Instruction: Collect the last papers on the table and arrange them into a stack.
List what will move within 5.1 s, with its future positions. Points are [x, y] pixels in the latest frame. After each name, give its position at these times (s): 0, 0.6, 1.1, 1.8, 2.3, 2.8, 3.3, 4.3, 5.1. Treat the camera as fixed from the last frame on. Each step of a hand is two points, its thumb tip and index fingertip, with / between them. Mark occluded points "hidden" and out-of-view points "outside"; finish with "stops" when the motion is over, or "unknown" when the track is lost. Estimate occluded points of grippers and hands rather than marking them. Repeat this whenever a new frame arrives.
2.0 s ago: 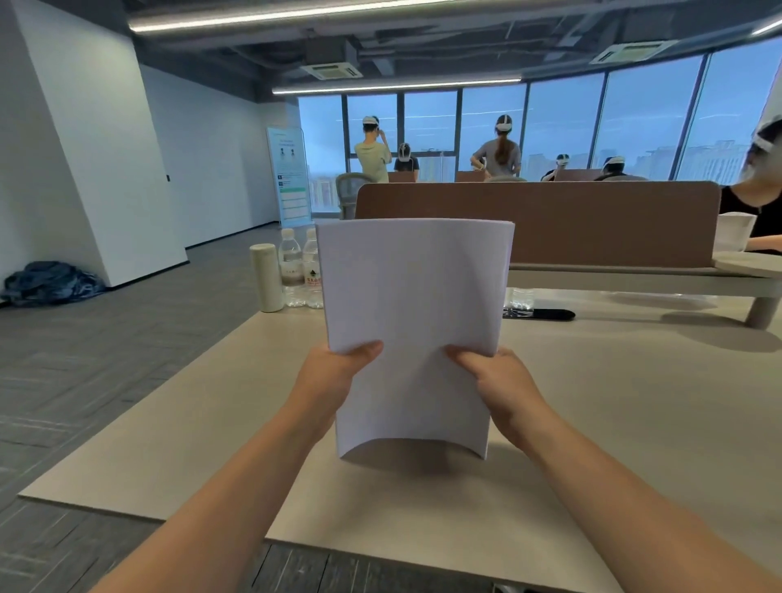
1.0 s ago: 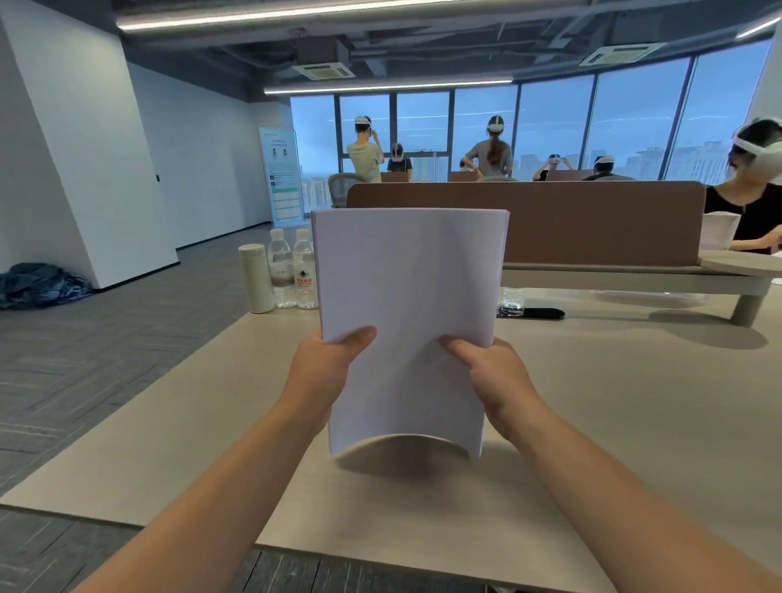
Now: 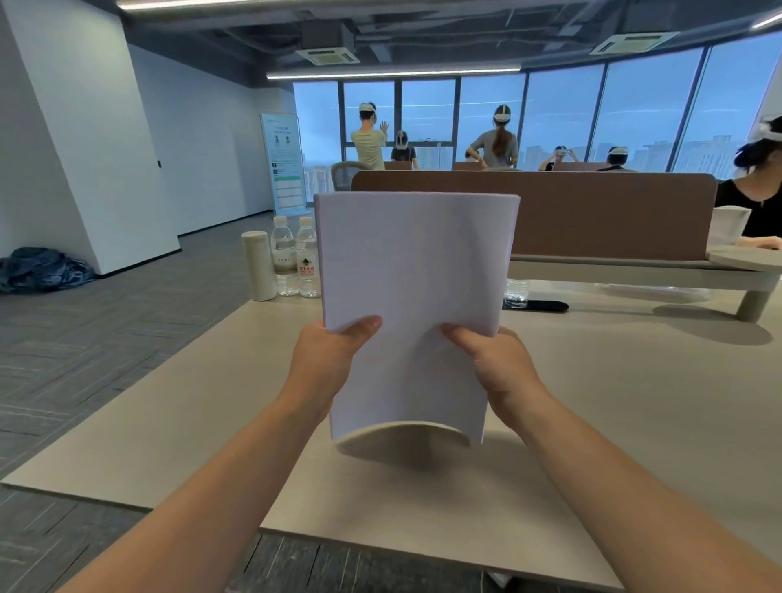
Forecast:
stack of white paper: [413, 313] [414, 316] [424, 325] [479, 352] [458, 353] [456, 347] [453, 346] [451, 335] [452, 341]
left hand: [379, 321]/[377, 317] [373, 314]/[374, 311] [394, 286]/[386, 291] [396, 307]/[354, 309] [377, 316]/[380, 302] [387, 334]/[387, 321] [388, 336]/[382, 334] [388, 333]/[380, 328] [389, 341]/[383, 335]
right hand: [442, 330]/[444, 331] [442, 332]/[445, 333] [528, 284]/[596, 242] [554, 313]/[555, 325] [541, 324]/[541, 330] [533, 329]/[536, 339] [519, 342]/[526, 351] [515, 339]/[524, 344] [513, 350]/[522, 353]

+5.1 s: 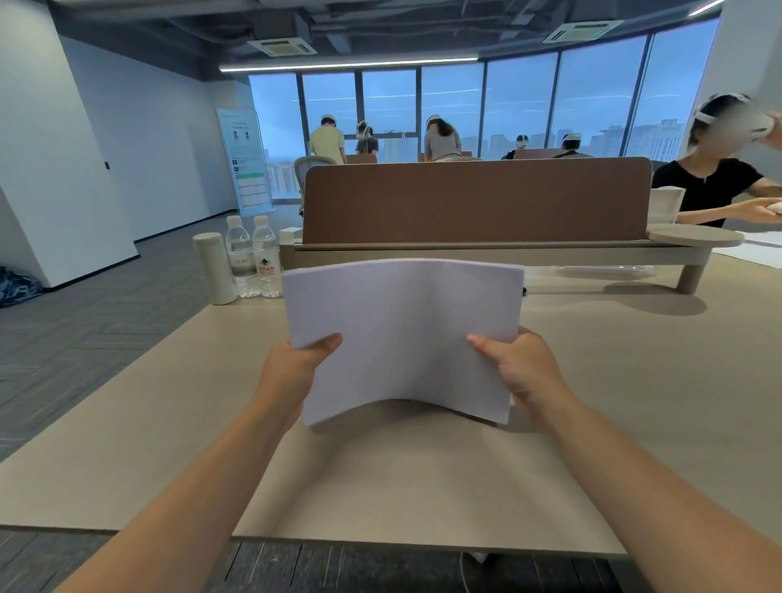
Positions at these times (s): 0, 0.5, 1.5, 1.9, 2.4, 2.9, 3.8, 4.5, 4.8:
stack of white paper: [407, 333] [408, 336] [426, 318] [430, 312] [427, 307] [414, 321] [411, 312] stops
left hand: [343, 337]/[339, 332] [345, 347]/[341, 340] [388, 239]/[374, 243] [370, 221]/[329, 217] [369, 274]/[374, 269] [376, 302]/[374, 299] [381, 296]/[374, 294] [384, 307]/[378, 307] [381, 309]/[375, 308]
right hand: [465, 336]/[475, 339] [468, 341]/[476, 343] [456, 276]/[460, 261] [476, 274]/[474, 279] [479, 283]/[483, 283] [459, 304]/[460, 305] [441, 311]/[441, 308] [445, 316]/[446, 316] [444, 315]/[445, 319]

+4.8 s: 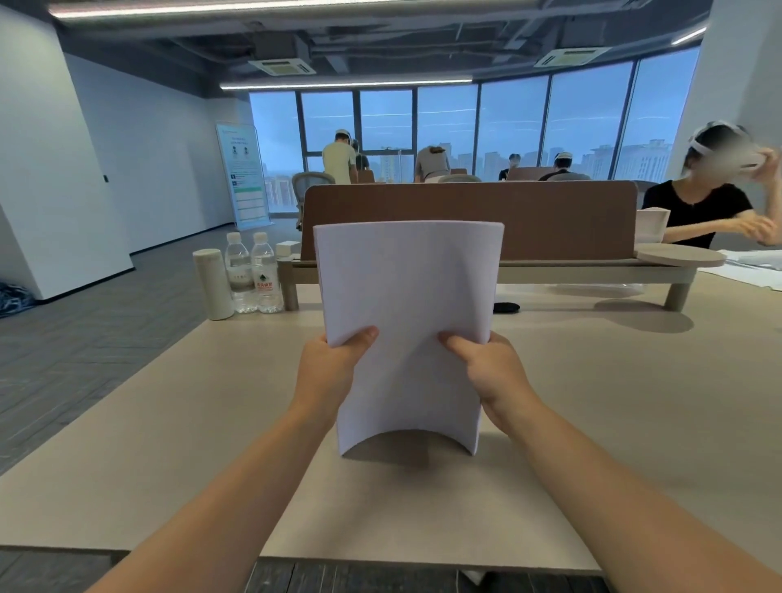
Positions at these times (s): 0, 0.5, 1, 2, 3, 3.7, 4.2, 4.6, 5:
stack of white paper: [408, 330] [408, 331] [408, 325] [433, 351] [421, 366] [414, 351] [411, 347] [409, 346] [409, 354]
left hand: [378, 326]/[372, 326] [378, 327]/[372, 326] [372, 318]/[365, 314] [387, 304]/[354, 303] [349, 337]/[355, 328] [346, 329]/[344, 329] [345, 338]/[342, 332] [342, 342]/[340, 333] [347, 349]/[344, 344]
right hand: [439, 333]/[440, 337] [438, 333]/[441, 337] [437, 334]/[442, 336] [486, 317]/[491, 324] [491, 343]/[489, 342] [477, 340]/[479, 345] [471, 341]/[474, 343] [469, 345]/[472, 344] [463, 353]/[470, 355]

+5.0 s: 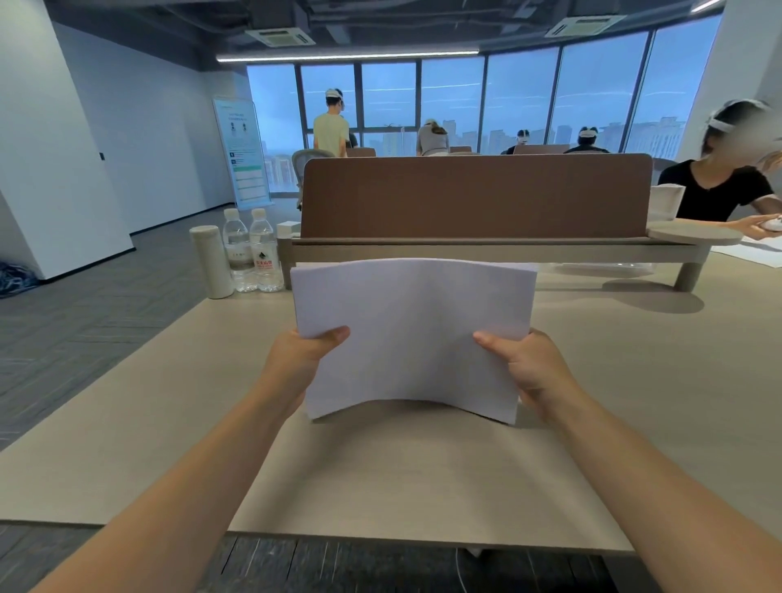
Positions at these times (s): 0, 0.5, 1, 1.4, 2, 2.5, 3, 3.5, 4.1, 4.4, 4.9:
stack of white paper: [413, 333] [414, 331] [405, 323] [393, 293] [420, 306] [428, 300] [420, 309] [417, 307] [419, 308] [418, 309] [369, 291]
left hand: [349, 328]/[345, 322] [350, 329]/[345, 324] [339, 305]/[336, 300] [351, 235]/[336, 246] [345, 209]/[288, 174] [371, 281]/[373, 279] [376, 291]/[379, 287] [386, 299]/[378, 296] [391, 324]/[383, 316] [382, 324]/[376, 315] [314, 303]/[323, 292]
right hand: [468, 332]/[475, 334] [470, 334]/[477, 334] [470, 326]/[479, 329] [456, 274]/[493, 217] [472, 267]/[469, 274] [477, 275]/[475, 277] [464, 286]/[466, 293] [451, 304]/[453, 305] [453, 309]/[456, 310] [457, 301]/[462, 301] [441, 334]/[427, 326]

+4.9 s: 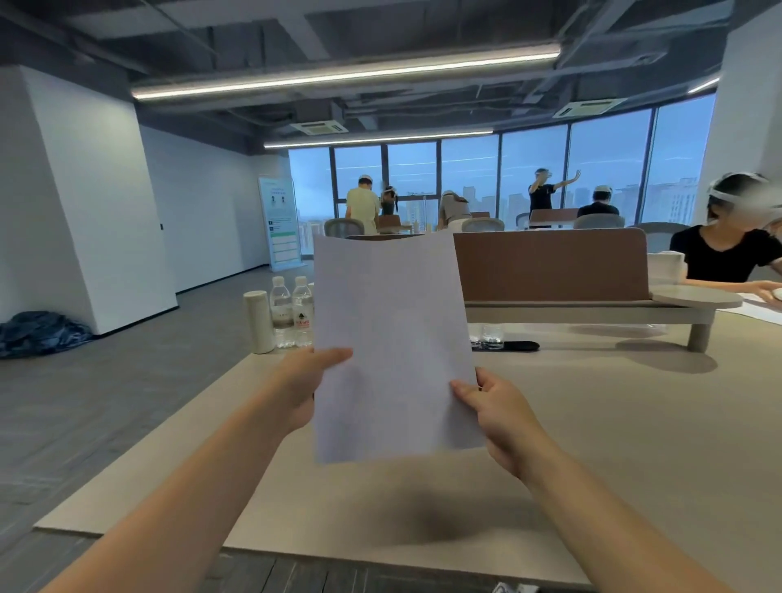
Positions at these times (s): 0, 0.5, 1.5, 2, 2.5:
stack of white paper: [395, 348] [347, 359] [336, 368] stops
left hand: [352, 358]/[359, 349] [301, 399]/[306, 380] [298, 383]/[294, 378] [298, 381]/[294, 373] [294, 374]/[291, 363]
right hand: [454, 385]/[442, 378] [397, 385]/[388, 390] [381, 393]/[379, 389] [370, 382]/[376, 391] [386, 378]/[388, 382]

